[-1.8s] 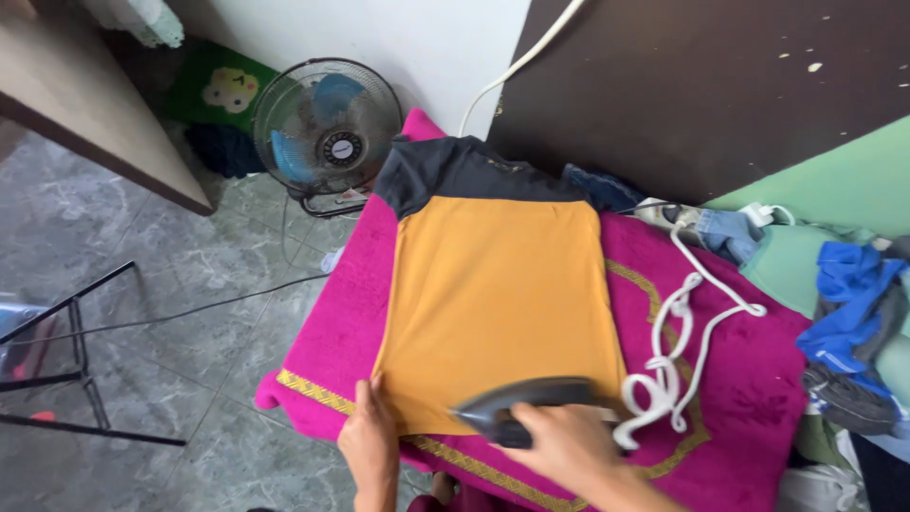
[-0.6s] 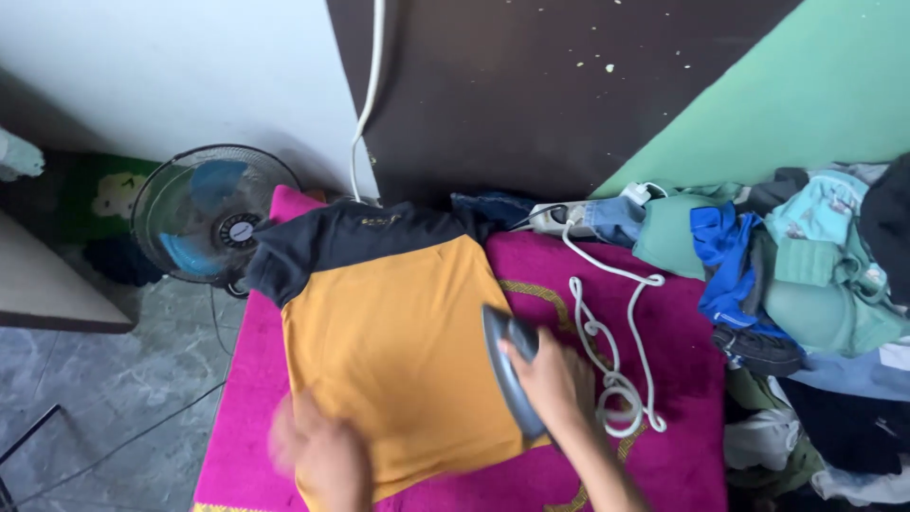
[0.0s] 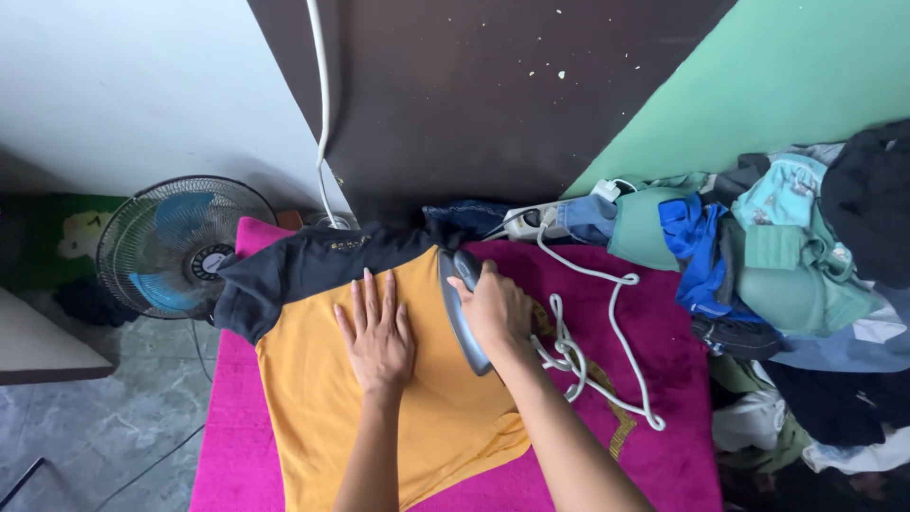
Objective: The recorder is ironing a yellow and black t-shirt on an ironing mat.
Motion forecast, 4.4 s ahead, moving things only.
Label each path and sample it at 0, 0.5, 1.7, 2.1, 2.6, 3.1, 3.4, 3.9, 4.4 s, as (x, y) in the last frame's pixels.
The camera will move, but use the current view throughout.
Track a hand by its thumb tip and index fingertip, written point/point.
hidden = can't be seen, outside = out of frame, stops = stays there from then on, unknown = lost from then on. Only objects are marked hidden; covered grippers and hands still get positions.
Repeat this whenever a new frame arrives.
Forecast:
yellow and black t-shirt: (377, 363) (377, 363) (407, 372) (410, 369) (415, 369) (377, 304) (427, 413) (428, 448) (419, 432)
dark gray iron with white cord: (469, 310) (476, 326) (601, 280) (596, 319) (612, 328) stops
left hand: (404, 307)/(390, 273) (394, 302)/(383, 268) (356, 451)/(303, 465) (342, 439)/(333, 442) (344, 435)/(351, 443) (119, 427)/(159, 378) outside (357, 466)/(350, 439) (343, 393)/(321, 363)
right hand: (452, 276)/(486, 280) (463, 296)/(495, 297) (634, 284)/(617, 281) (612, 339)/(606, 335) (507, 395)/(531, 393) (569, 256)/(556, 228) (546, 438)/(558, 436) (484, 425)/(487, 390) (597, 389)/(660, 385)

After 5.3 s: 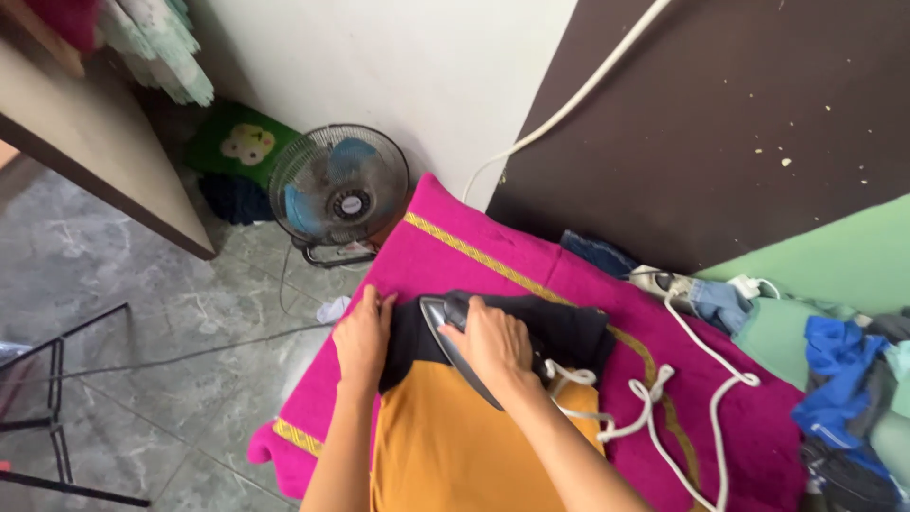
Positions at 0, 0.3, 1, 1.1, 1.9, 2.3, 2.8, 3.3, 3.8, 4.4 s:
yellow and black t-shirt: (476, 420) (476, 420) (476, 420) (476, 420) (476, 420) (476, 420) (476, 420) (496, 436) (532, 474) (604, 511)
dark gray iron with white cord: (469, 346) (472, 366) (562, 372) (562, 355) (524, 381) (507, 362) (714, 474) (752, 378) (726, 425) (813, 473)
left hand: (392, 298)/(376, 302) (389, 296)/(374, 303) (384, 291)/(368, 300) (384, 292)/(368, 299) (384, 293)/(367, 301) (383, 290)/(367, 299) (457, 359)/(418, 309) (405, 433)/(382, 402) (462, 390)/(443, 334) (602, 350)/(622, 359)
right hand: (443, 327)/(477, 317) (445, 353)/(477, 339) (549, 346)/(583, 341) (549, 328)/(583, 324) (483, 372)/(513, 363) (467, 359)/(493, 343) (689, 424)/(726, 438) (809, 386)/(773, 387) (756, 442)/(728, 426) (545, 499)/(653, 436)

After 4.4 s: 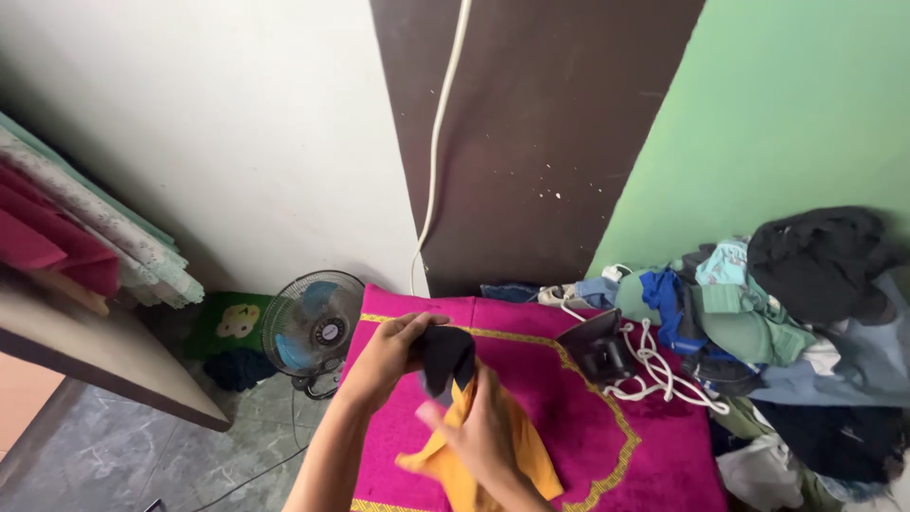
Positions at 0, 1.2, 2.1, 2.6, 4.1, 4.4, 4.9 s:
yellow and black t-shirt: (469, 420) (466, 390) (447, 387) (447, 357) (453, 434) (450, 422) (455, 447)
left hand: (421, 317)/(444, 322) (397, 379)/(404, 365) (299, 383)/(316, 376) (302, 325)/(307, 336) (381, 380)/(343, 375) (354, 369)/(354, 365) (350, 411)/(339, 420)
right hand: (422, 417)/(468, 357) (480, 375)/(487, 359) (581, 316)/(574, 312) (578, 278)/(581, 274) (516, 374)/(505, 348) (505, 353)/(502, 342) (553, 406)/(577, 401)

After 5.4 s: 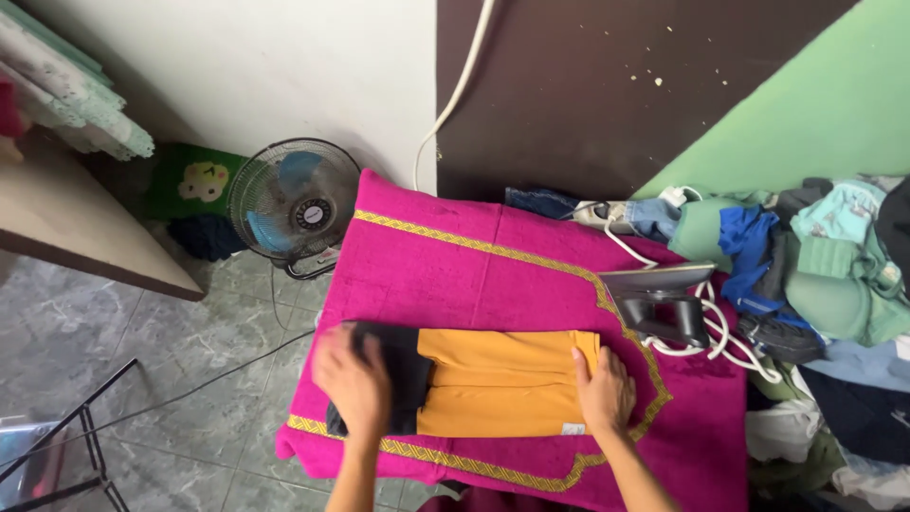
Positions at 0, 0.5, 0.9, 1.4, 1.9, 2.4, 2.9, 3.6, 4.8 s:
yellow and black t-shirt: (469, 383) (430, 386) (417, 379) (419, 376) (568, 384) outside outside outside outside
left hand: (372, 341)/(344, 324) (350, 372)/(373, 360) (377, 370)/(368, 360) (344, 343)/(397, 343) (504, 368)/(524, 364) (735, 489)/(751, 476) outside outside outside
right hand: (577, 353)/(600, 357) (475, 352)/(487, 349) (462, 360)/(482, 343) (409, 415)/(395, 379) (667, 390)/(591, 367) outside outside outside outside

